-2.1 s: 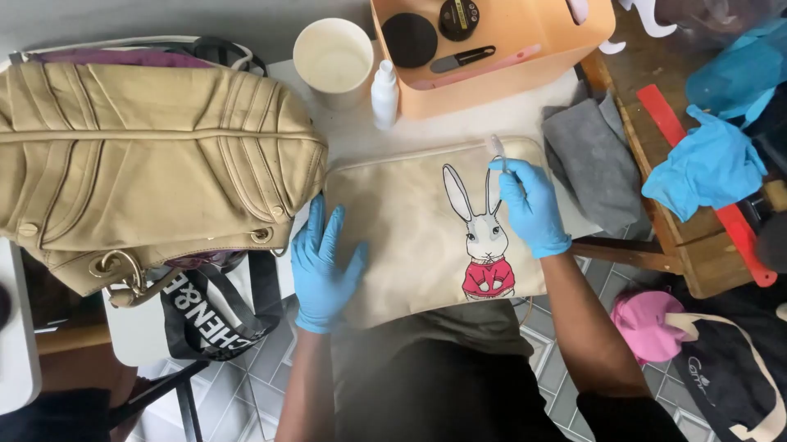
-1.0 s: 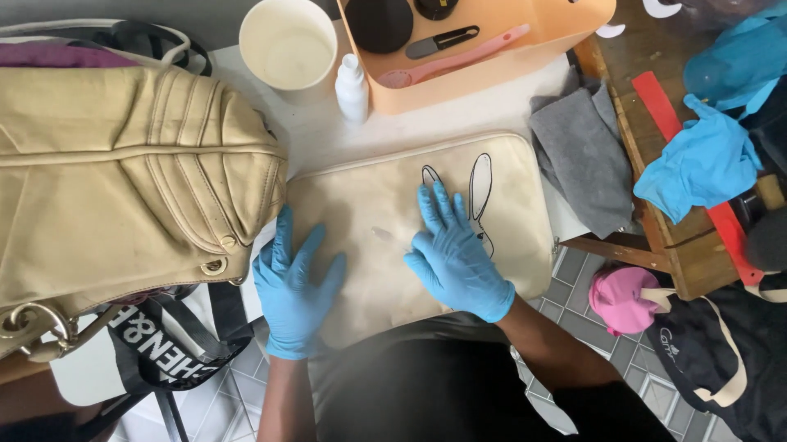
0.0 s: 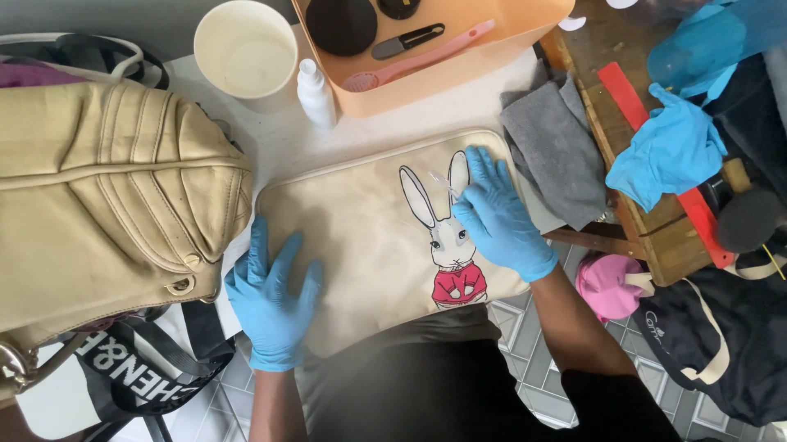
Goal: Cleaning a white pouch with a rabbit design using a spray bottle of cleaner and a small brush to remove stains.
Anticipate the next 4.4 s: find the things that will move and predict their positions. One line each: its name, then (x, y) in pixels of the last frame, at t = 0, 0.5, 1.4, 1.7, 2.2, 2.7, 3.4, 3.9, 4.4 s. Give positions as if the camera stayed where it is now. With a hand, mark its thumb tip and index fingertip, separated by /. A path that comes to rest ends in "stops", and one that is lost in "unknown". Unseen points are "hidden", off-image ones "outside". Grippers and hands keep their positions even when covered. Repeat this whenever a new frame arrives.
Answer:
small clear-handled toothbrush: (453, 193) (379, 212) (371, 214) (384, 207) (397, 194) (391, 191) (396, 192) stops
left hand: (314, 260)/(300, 238) (313, 261)/(298, 241) (300, 255)/(289, 242) (286, 248)/(275, 219) (286, 213)/(284, 208) (313, 253)/(287, 219) (311, 249)/(287, 215) (324, 250)/(266, 201) (320, 234)/(299, 218)
right hand: (457, 210)/(469, 210) (383, 223)/(396, 220) (366, 230)/(353, 232) (373, 216)/(355, 230) (384, 199)/(385, 230) (382, 199)/(386, 228) (383, 198)/(383, 227) (381, 197)/(383, 224) (393, 203)/(395, 227)

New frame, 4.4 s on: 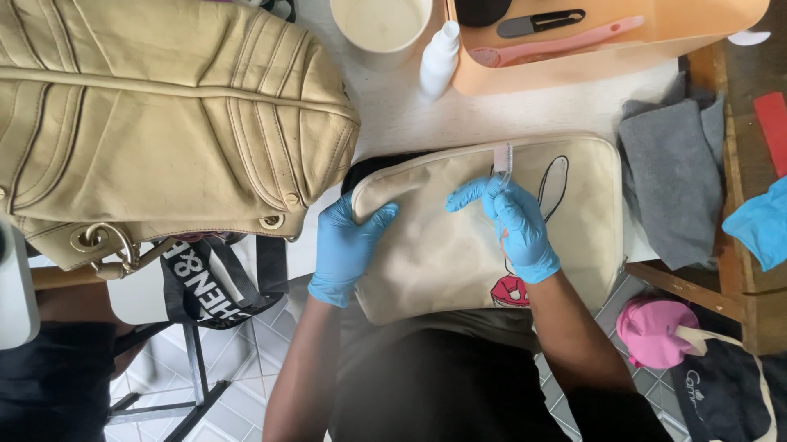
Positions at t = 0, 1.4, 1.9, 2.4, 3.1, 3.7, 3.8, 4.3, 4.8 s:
left hand: (401, 206)/(383, 185) (415, 219)/(400, 196) (401, 202)/(397, 208) (409, 206)/(402, 210) (397, 215)/(401, 202) (391, 214)/(390, 202) (390, 217)/(389, 205) (391, 219)/(388, 207) (397, 226)/(393, 211)

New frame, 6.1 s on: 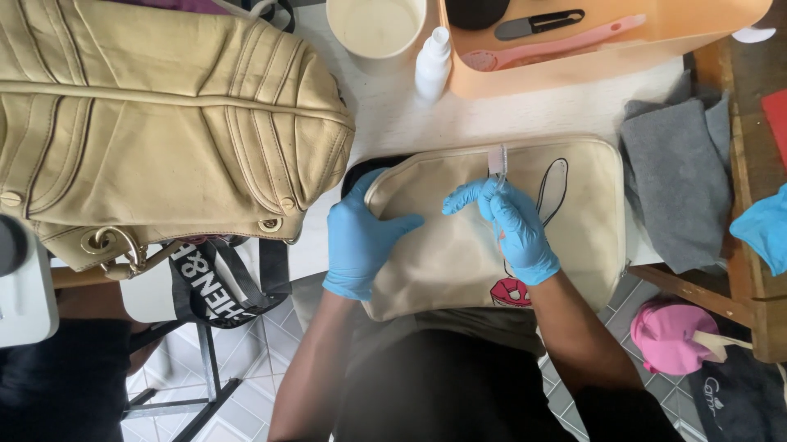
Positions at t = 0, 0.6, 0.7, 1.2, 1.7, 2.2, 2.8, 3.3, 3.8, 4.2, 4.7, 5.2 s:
small clear-handled toothbrush: (499, 185) (502, 185) (504, 186) (502, 185) (501, 186) (501, 186) (503, 186) (504, 187) (503, 187) (504, 187) (504, 188) (416, 213)
left hand: (424, 213)/(386, 171) (399, 183)/(396, 179) (406, 190)/(394, 181) (416, 196)/(401, 182) (425, 198)/(407, 177) (418, 202)/(403, 180) (403, 195)/(402, 181) (404, 200)/(404, 189) (420, 206)/(398, 189) (413, 192)/(399, 193) (371, 189)/(372, 181) (360, 205)/(369, 173)
right hand: (490, 191)/(478, 223) (489, 190)/(479, 220) (487, 190)/(476, 221) (484, 190)/(475, 220) (489, 189)/(478, 218) (489, 186)/(481, 216) (488, 188)/(481, 218) (485, 190)/(477, 221) (483, 188)/(472, 214) (488, 190)/(480, 218) (490, 194)/(468, 218) (436, 225)/(415, 189)

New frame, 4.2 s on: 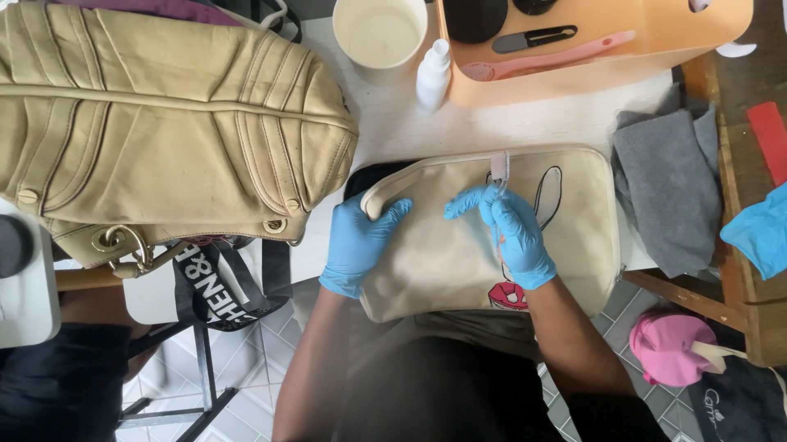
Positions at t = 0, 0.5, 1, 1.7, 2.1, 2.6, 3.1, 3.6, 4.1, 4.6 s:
cream pouch with rabbit design: (488, 233) (485, 235) (482, 237) (480, 242) (480, 240) (479, 244) stops
small clear-handled toothbrush: (500, 190) (501, 192) (416, 216) (390, 210) (391, 191) (455, 178) (480, 190) (481, 164) (390, 7) (392, 12)
left hand: (413, 196)/(399, 197) (372, 193)/(373, 186) (361, 209)/(370, 178) (353, 211)/(363, 190) (356, 211)/(365, 184) (358, 213)/(365, 183) (391, 227)/(372, 170) (375, 186)/(374, 170) (362, 197)/(365, 176) (365, 200)/(370, 175)
right hand: (485, 193)/(478, 220) (487, 197)/(466, 221) (435, 228)/(415, 193) (414, 217)/(389, 191) (421, 206)/(392, 179) (473, 188)/(460, 171) (489, 201)/(491, 175) (502, 175)/(502, 164) outside outside

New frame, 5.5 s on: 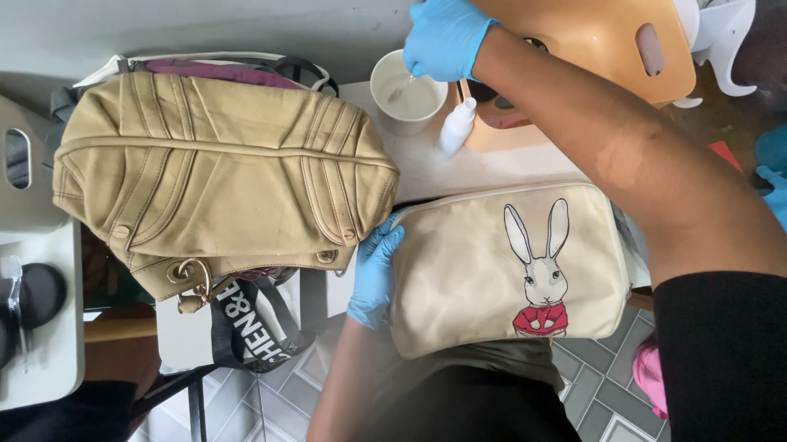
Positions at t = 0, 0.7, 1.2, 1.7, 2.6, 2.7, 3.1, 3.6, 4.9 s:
small clear-handled toothbrush: (407, 82) (431, 60) (435, 64) (440, 58) (655, 218) (643, 212) (641, 212) (680, 204) (703, 201)
right hand: (425, 61)/(438, 74) (449, 50)/(453, 56) (458, 53)/(454, 66) (468, 48)/(464, 62) (669, 242)/(661, 219) (658, 238)/(649, 220) (658, 239)/(649, 217) (695, 227)/(686, 209) (716, 232)/(711, 210)

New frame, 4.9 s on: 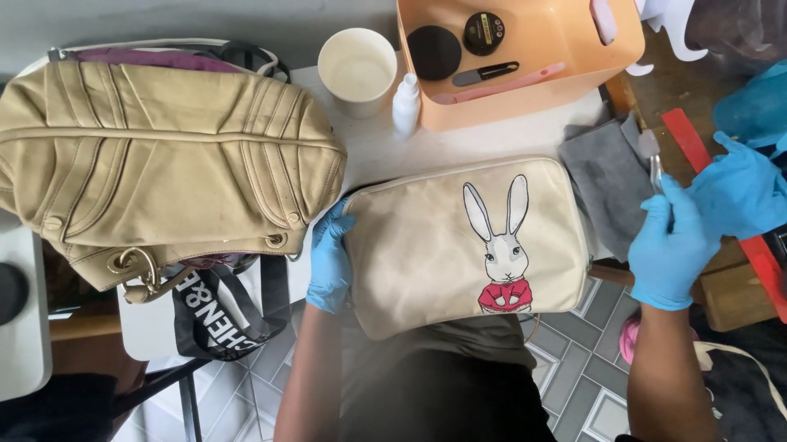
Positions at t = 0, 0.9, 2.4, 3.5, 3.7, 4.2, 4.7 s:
cream pouch with rabbit design: (464, 244) (464, 242) (464, 238) (463, 236) (462, 234) (466, 230) (455, 202)
small clear-handled toothbrush: (655, 169) (599, 183) (531, 177) (533, 181) (531, 181) (492, 312) (521, 196)
left hand: (352, 218)/(356, 190) (352, 219)/(357, 191) (387, 208)/(370, 174) (361, 185)/(347, 166) (363, 186)/(351, 169) (357, 187)/(348, 173) (374, 199)/(349, 168)
right hand: (669, 199)/(663, 178) (613, 201)/(611, 188) (541, 192)/(529, 196) (541, 193)/(532, 196) (538, 194)/(529, 199) (498, 311)/(516, 297) (530, 222)/(561, 218)

